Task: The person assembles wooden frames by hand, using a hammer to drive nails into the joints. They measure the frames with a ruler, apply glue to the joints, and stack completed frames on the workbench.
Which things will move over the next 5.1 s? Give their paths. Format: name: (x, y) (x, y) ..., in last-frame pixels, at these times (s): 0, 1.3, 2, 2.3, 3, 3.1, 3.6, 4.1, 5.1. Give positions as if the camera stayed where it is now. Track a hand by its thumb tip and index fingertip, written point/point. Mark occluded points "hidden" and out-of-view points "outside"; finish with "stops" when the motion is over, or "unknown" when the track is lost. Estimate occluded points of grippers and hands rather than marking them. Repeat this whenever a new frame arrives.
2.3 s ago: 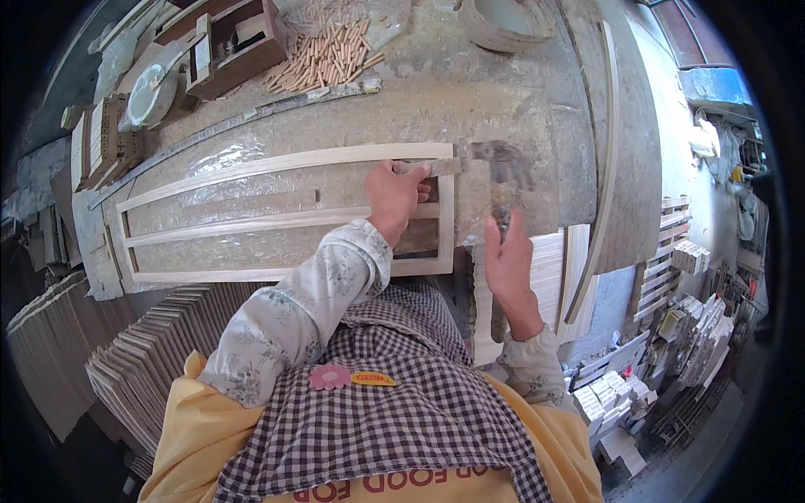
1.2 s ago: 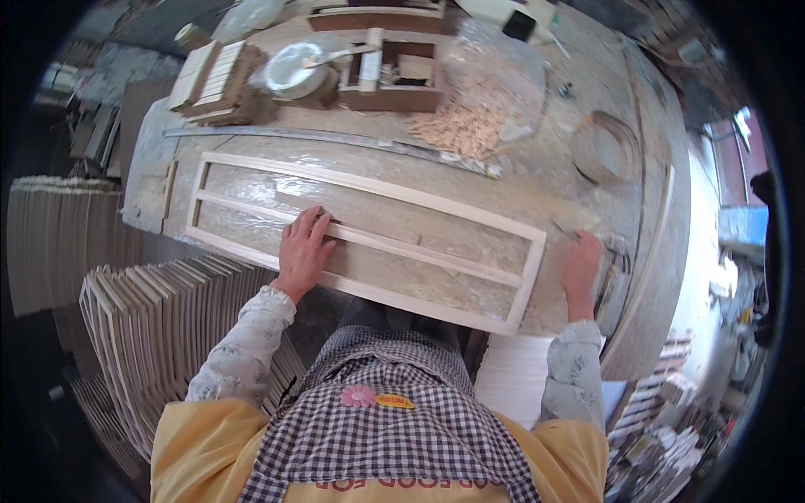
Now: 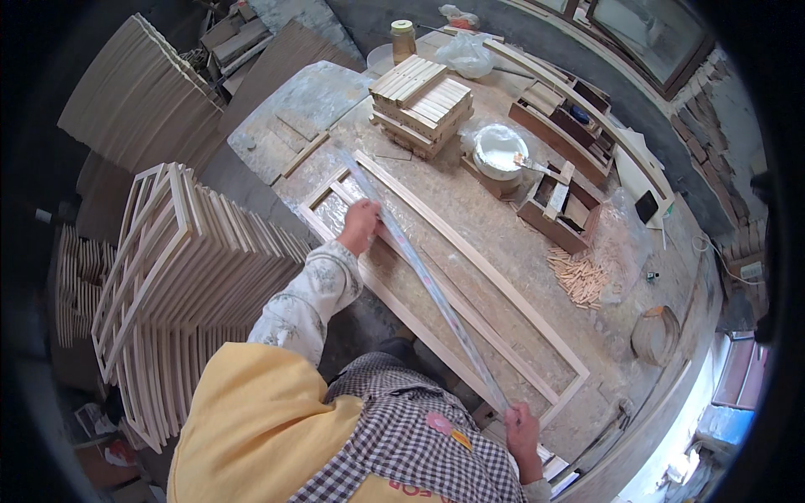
long metal ruler: (428, 283) (423, 334) (428, 309) (428, 310) (429, 327) (428, 328) (432, 321) (443, 319) (435, 310)
left hand: (379, 203)/(382, 209) (374, 223)/(362, 209) (382, 232)/(373, 215) (382, 233)/(373, 215) (340, 238)/(344, 239) (337, 250)/(339, 247) (340, 245)/(343, 246) (327, 241)/(328, 248) (315, 240)/(317, 244)
right hand: (509, 409)/(510, 411) (491, 434)/(502, 430) (524, 440)/(526, 436) (524, 440)/(524, 436) (562, 442)/(568, 441) (570, 438)/(576, 437) (578, 428)/(584, 427) (591, 392)/(591, 387) (585, 375)/(582, 373)

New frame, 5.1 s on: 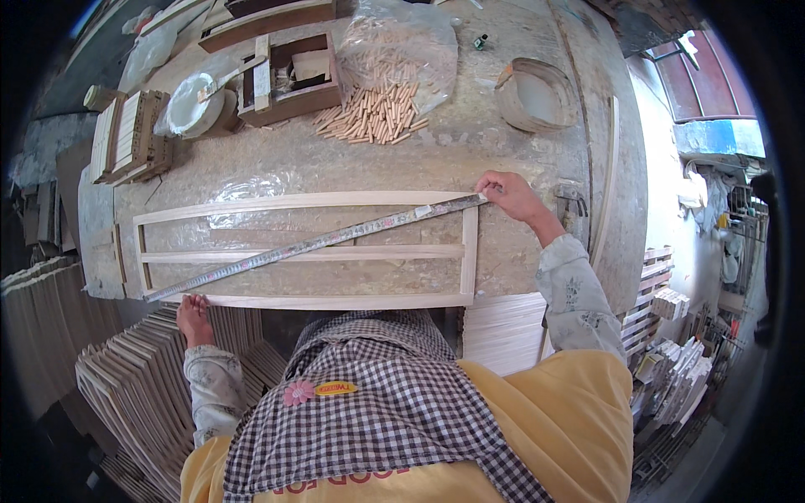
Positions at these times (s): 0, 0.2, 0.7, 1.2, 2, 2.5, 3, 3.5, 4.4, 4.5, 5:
rectangular wooden frame: (302, 254) (302, 254) (290, 244) (281, 243) (125, 448) (147, 442) (124, 401) hidden hidden hidden hidden
long metal ruler: (317, 243) (319, 243) (253, 183) (233, 152) stops
long wooden slat: (611, 182) (611, 182) (611, 182) (611, 182) (611, 182) (611, 182) (611, 182) (611, 182) (607, 237) (599, 225) (586, 228)
left hand: (183, 295)/(187, 296) (185, 294)/(189, 296) (267, 264)/(253, 244) (275, 270)/(278, 255) (119, 458)/(114, 453) (148, 452)/(143, 450) (132, 456)/(126, 454) (197, 275)/(186, 252) (400, 283)/(414, 252) (445, 299)/(462, 266) (455, 292)/(477, 252)
right hand: (487, 192)/(482, 191) (486, 191)/(481, 190) (446, 171)/(439, 156) (518, 234)/(529, 216) (380, 179)/(381, 175) (353, 180)/(358, 163) (344, 236)/(350, 219) (390, 297)/(395, 283) (570, 325)/(584, 327) (564, 309)/(578, 312) (551, 311)/(557, 312)

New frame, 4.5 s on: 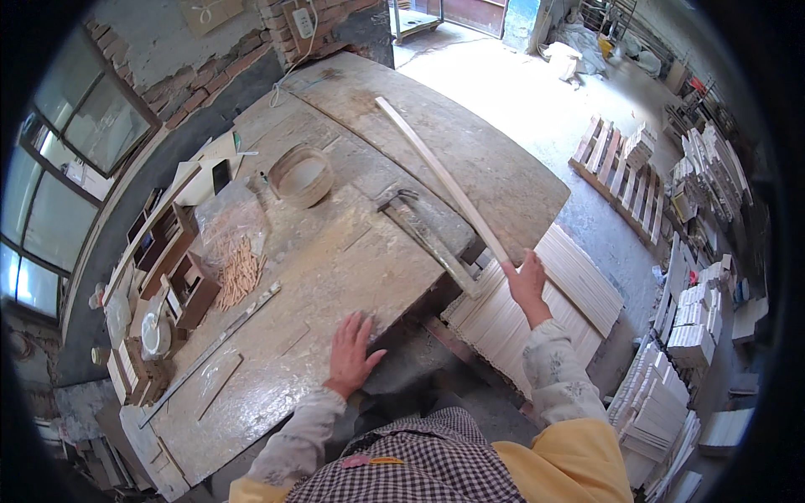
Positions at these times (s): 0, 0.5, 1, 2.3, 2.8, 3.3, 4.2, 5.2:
long wooden slat: (450, 184) (456, 196) (603, 269) (563, 320) (550, 301) (556, 295) (535, 287) (520, 309)
bunch of wooden slats: (584, 277) (584, 277) (584, 277) (584, 277) (584, 277) (584, 277) (564, 263) (556, 307)
left hand: (382, 353)/(366, 320) (393, 342)/(372, 301) (457, 297)/(455, 301) (432, 350)/(440, 368) (524, 328)/(515, 320) (538, 308)/(532, 284) (540, 323)/(535, 290) (530, 308)/(522, 295)
right hand: (507, 265)/(524, 253) (492, 279)/(504, 274) (550, 387)/(554, 388) (582, 393)/(585, 388) (580, 353)/(583, 348) (583, 328)/(588, 322) (573, 270)/(588, 257) (559, 311)/(577, 306)

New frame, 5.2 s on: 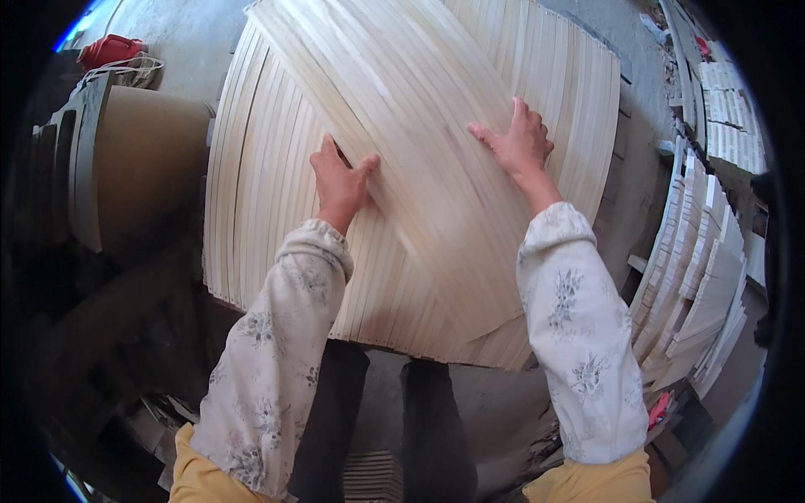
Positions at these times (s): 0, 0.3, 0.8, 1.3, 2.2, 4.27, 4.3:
long wooden slat: (358, 170) (354, 181) (354, 177) (360, 174) (362, 178) (338, 175) (339, 180)
bunch of wooden slats: (421, 145) (423, 165) (425, 160) (428, 161) (433, 163) (424, 162) (426, 164)
left hand: (377, 160)/(344, 138) (366, 169)/(337, 138) (372, 174)/(381, 158) (399, 163)/(395, 145) (440, 157)/(445, 141) (374, 253)/(357, 236) (369, 257)/(354, 238)
right hand: (471, 131)/(518, 102) (479, 161)/(526, 133) (482, 162)/(528, 137) (480, 164)/(526, 138) (476, 166)/(524, 139) (509, 235)/(528, 209) (508, 241)/(526, 214)

